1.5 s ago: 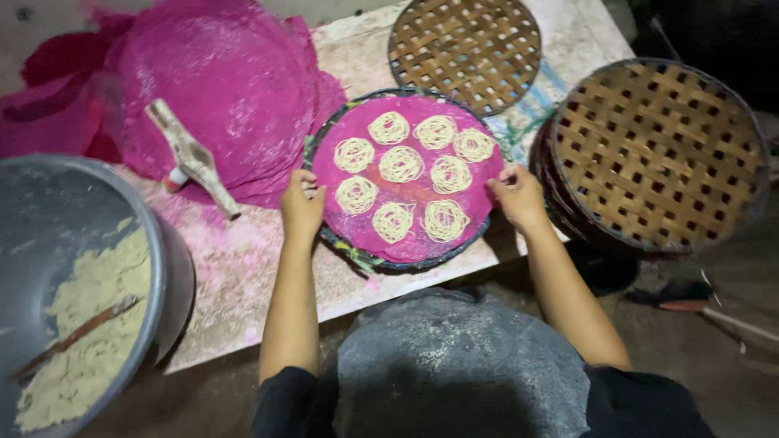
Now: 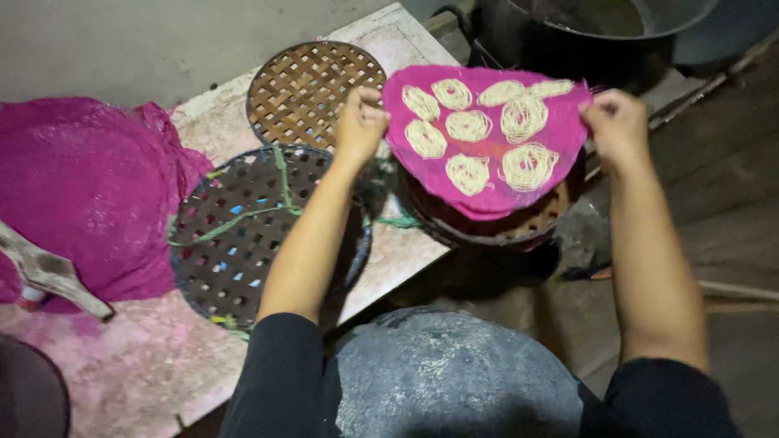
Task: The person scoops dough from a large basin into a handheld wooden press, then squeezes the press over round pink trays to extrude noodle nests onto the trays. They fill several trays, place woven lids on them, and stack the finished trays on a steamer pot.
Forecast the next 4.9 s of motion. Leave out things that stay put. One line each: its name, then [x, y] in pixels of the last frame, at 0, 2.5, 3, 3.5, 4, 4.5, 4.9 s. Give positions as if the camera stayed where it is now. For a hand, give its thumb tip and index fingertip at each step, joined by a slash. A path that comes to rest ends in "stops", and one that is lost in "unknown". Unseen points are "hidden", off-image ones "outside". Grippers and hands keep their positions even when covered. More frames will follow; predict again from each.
pink cloth with noodle nests: [483, 136] hidden outside outside outside outside hidden
stack of woven bamboo trays with green string handles: [493, 219] hidden [562, 49] [559, 68] [559, 68] [559, 68] hidden
large round metal lid: [730, 34] [730, 34] [730, 34] [730, 34] outside outside outside

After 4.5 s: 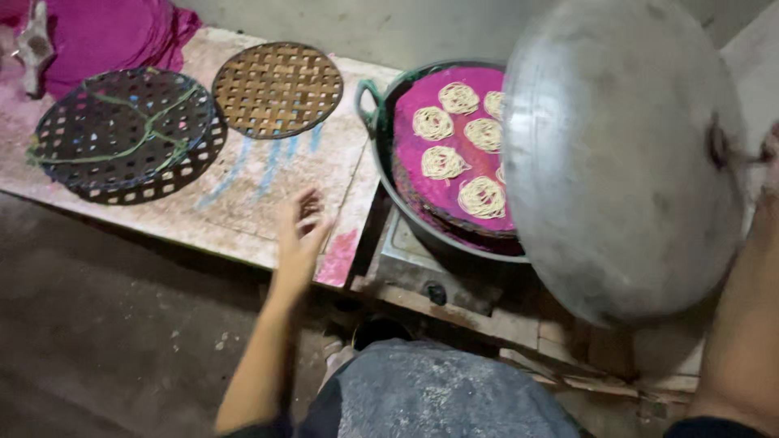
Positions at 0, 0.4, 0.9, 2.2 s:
large round metal lid: [627, 158] [536, 140] [505, 156] [365, 150]
left hand: [331, 222]/[314, 193] [415, 179]/[375, 130] [409, 172]/[360, 138] [134, 311]/[129, 296]
right hand: [729, 113]/[729, 130] [545, 39]/[569, 51] [498, 49]/[528, 70] [204, 270]/[203, 262]

